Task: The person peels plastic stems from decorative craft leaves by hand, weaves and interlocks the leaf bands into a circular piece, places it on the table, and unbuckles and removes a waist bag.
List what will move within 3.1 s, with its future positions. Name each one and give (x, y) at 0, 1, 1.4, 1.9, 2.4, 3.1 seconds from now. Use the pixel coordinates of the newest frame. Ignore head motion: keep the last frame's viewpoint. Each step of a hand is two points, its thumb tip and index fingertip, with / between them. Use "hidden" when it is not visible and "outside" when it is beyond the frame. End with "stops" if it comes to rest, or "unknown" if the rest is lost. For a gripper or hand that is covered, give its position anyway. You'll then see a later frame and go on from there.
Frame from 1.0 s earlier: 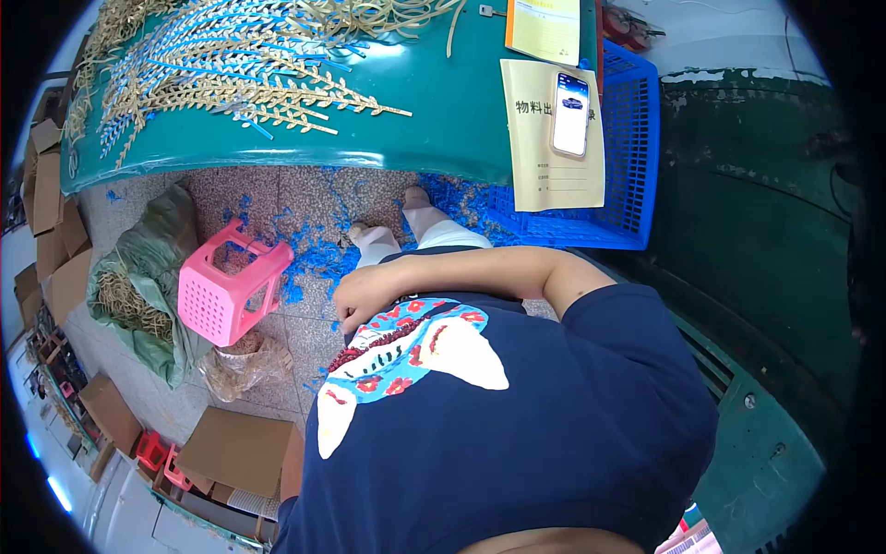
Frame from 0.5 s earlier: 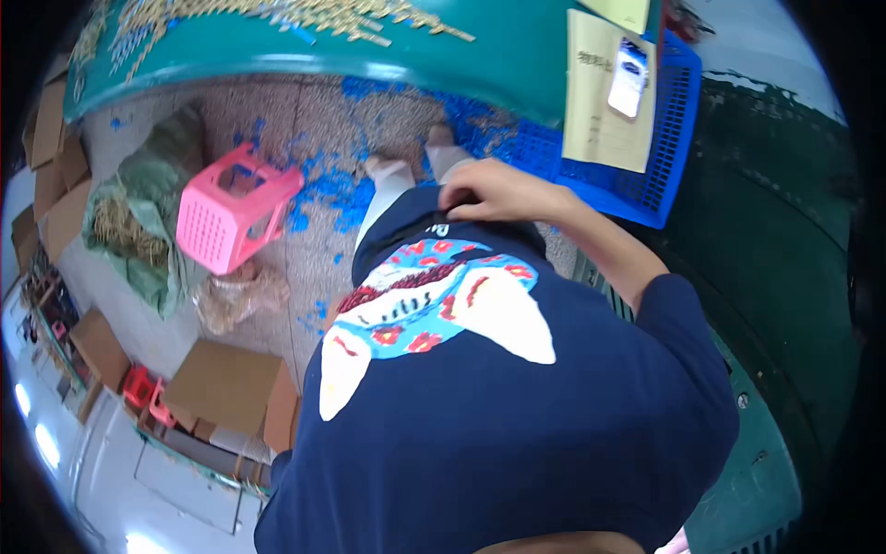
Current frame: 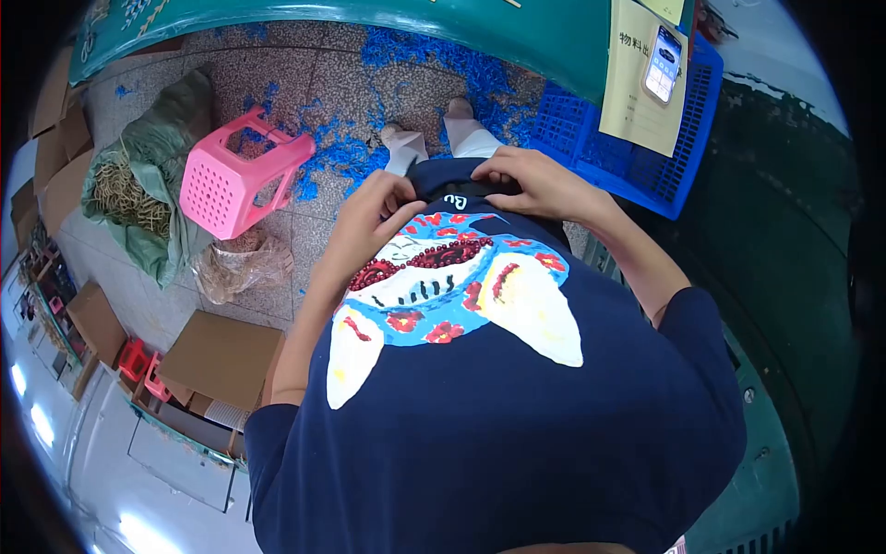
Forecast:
black waist bag: hidden (500, 184) (572, 215) (626, 207) (651, 139) outside
left hand: (416, 207)/(414, 195) (490, 190)/(476, 174) (326, 127)/(326, 114) (329, 264)/(331, 269) (323, 259)/(326, 261) (321, 231)/(326, 233)
right hand: (493, 201)/(481, 177) (514, 201)/(516, 184) (585, 184)/(584, 174) (762, 286)/(759, 252) unknown

